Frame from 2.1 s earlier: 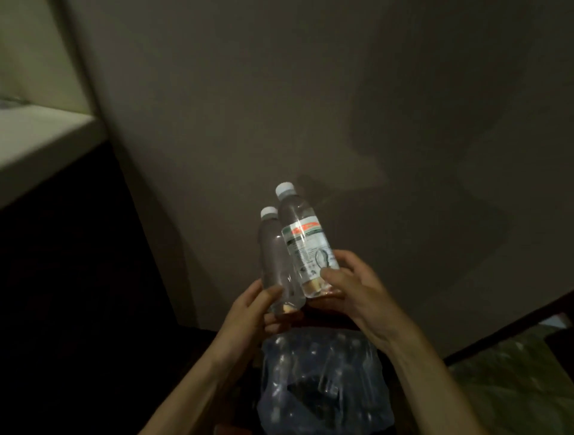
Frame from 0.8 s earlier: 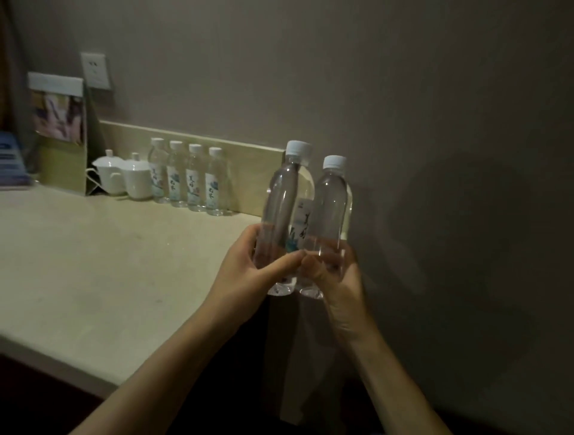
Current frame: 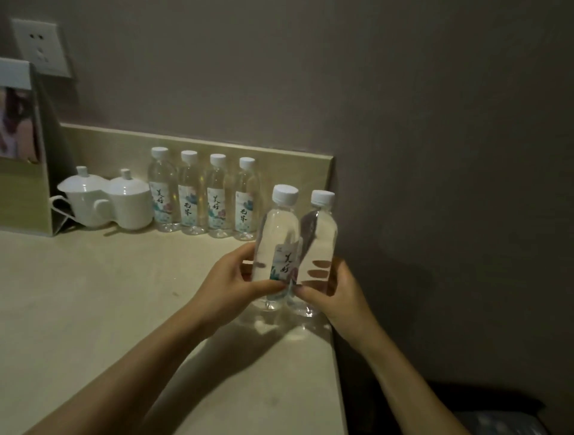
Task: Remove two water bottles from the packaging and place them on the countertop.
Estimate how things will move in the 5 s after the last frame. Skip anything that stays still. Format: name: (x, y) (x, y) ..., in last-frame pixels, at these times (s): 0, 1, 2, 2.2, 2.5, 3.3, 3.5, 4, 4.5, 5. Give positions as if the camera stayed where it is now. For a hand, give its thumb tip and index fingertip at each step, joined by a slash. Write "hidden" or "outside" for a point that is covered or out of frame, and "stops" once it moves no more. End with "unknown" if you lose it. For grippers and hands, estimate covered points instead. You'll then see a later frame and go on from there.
clear water bottle with white cap: (276, 248) (276, 246) (275, 225) (275, 222) (274, 216) (270, 205) stops
clear water bottle with white cap: (315, 254) (313, 251) (306, 230) (305, 226) (303, 222) (298, 210) (298, 208) stops
left hand: (282, 288)/(278, 254) (285, 276)/(274, 245) (282, 247)/(263, 240) (280, 243)/(263, 237) (279, 236)/(263, 233) (275, 223)/(261, 219) (275, 222)/(264, 217) (274, 220)/(262, 216) (274, 220)/(263, 216) (274, 225)/(267, 225)
right hand: (294, 293)/(309, 260) (299, 285)/(313, 261) (294, 256)/(311, 243) (293, 253)/(309, 239) (291, 247)/(307, 235) (288, 232)/(304, 225) stops

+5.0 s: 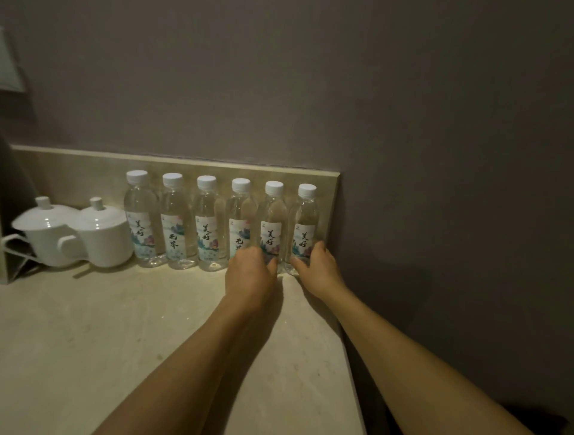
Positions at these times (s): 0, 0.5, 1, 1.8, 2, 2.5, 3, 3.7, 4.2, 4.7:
left hand: (275, 255)/(268, 254) (321, 257)/(318, 275) (455, 285)/(464, 308) outside outside outside outside outside outside outside
right hand: (291, 257)/(312, 249) (329, 254)/(337, 248) (483, 299)/(489, 309) outside outside outside outside outside outside outside

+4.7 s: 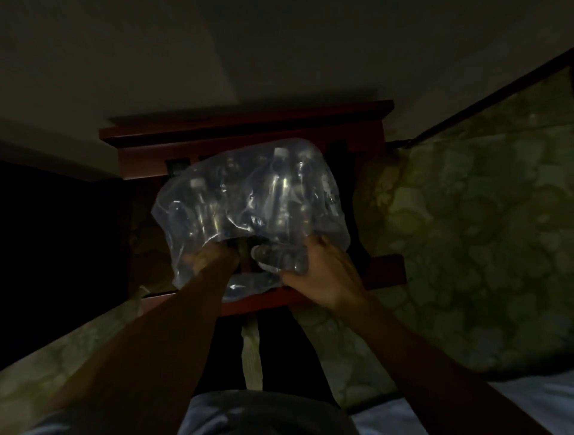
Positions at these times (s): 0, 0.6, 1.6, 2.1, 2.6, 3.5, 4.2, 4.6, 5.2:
clear water bottle with white cap: hidden (232, 264) (128, 317) hidden hidden hidden hidden hidden hidden
clear water bottle with white cap: (283, 258) (283, 263) (215, 338) hidden hidden hidden hidden hidden hidden
plastic-wrapped pack of water bottles: (251, 218) (255, 221) (203, 284) (203, 284) (203, 284) hidden hidden hidden hidden
left hand: (232, 252)/(223, 252) (251, 233)/(240, 246) (95, 303)/(138, 296) unknown
right hand: (278, 271)/(298, 236) (265, 275)/(293, 248) (139, 337)/(247, 287) unknown

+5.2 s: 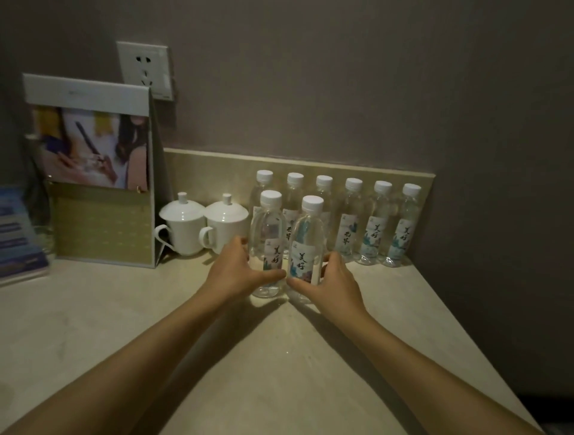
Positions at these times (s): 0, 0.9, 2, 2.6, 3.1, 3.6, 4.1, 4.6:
clear water bottle with white cap: (268, 244) (271, 230) (276, 225) (276, 224) (275, 225) (274, 225) (275, 225) (308, 237)
clear water bottle with white cap: (306, 250) (304, 233) (307, 227) (307, 227) (307, 227) (306, 227) (307, 227) (340, 239)
left hand: (283, 272)/(256, 242) (277, 251)/(262, 242) (280, 244)/(267, 237) (281, 245)/(267, 235) (279, 246)/(267, 236) (279, 247)/(269, 235) (282, 250)/(268, 238) (423, 254)/(422, 264)
right hand: (286, 277)/(318, 261) (288, 256)/(312, 249) (294, 251)/(316, 239) (295, 252)/(316, 240) (295, 253)/(317, 240) (295, 252)/(319, 241) (291, 253)/(320, 243) (452, 259)/(457, 255)

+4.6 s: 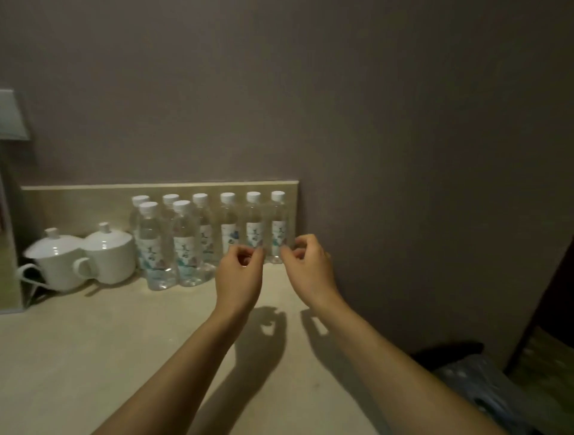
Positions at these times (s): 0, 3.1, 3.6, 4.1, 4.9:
clear water bottle with white cap: hidden hidden hidden (482, 382) (505, 357)
clear water bottle with white cap: hidden hidden hidden (497, 406) (532, 367)
plastic-wrapped pack of water bottles: (484, 397) hidden (476, 393) (476, 394) (477, 409)

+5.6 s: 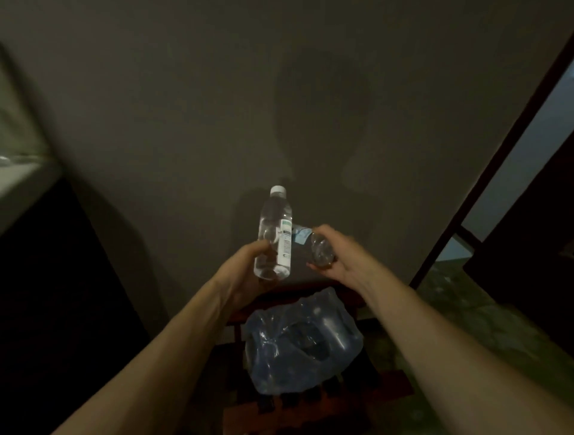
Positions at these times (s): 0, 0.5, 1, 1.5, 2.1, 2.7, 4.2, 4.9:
clear water bottle with white cap: (274, 234) (131, 179) outside outside outside outside outside outside
clear water bottle with white cap: (308, 244) (198, 159) outside outside outside outside outside outside
left hand: (276, 253)/(285, 252) (162, 192)/(177, 183) outside outside outside outside outside outside
right hand: (307, 233)/(307, 238) (208, 189)/(201, 185) outside outside outside outside outside outside

